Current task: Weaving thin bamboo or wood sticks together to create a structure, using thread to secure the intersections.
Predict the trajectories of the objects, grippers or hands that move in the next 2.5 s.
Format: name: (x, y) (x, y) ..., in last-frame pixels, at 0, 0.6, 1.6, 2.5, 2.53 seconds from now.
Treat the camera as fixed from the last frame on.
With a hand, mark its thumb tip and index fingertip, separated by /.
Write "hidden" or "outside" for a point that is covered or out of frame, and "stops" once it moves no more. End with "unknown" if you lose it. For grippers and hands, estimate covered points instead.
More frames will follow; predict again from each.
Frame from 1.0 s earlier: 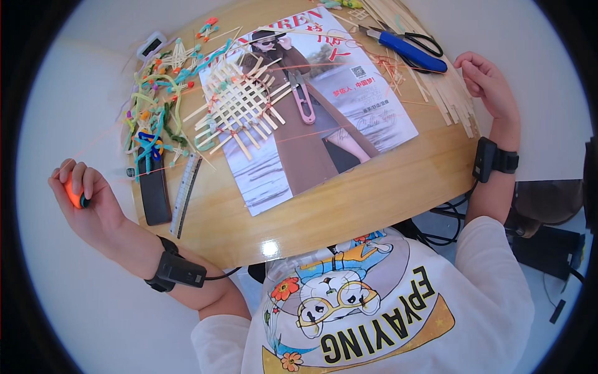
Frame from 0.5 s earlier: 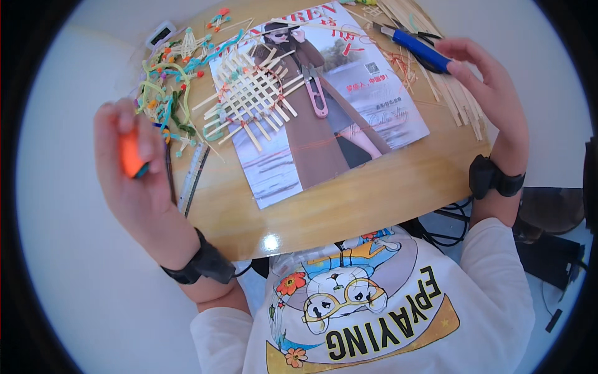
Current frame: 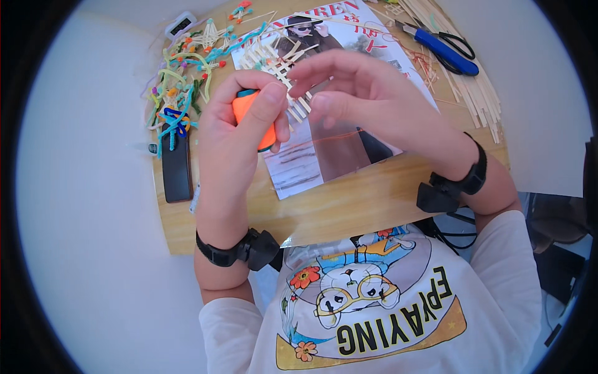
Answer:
orange thread spool: (253, 120) (277, 118) (275, 112) (277, 120) (275, 120)
strand of orange thread: (327, 138) (313, 113) (299, 144) (327, 93) (328, 91)
left hand: (274, 85)/(275, 87) (312, 100)/(304, 98) (247, 71)/(287, 67) (269, 80)/(293, 74) (269, 80)/(290, 73)
right hand: (322, 101)/(299, 76) (318, 116)/(306, 113) (305, 160)/(305, 163) (356, 86)/(342, 92) (357, 82)/(343, 88)

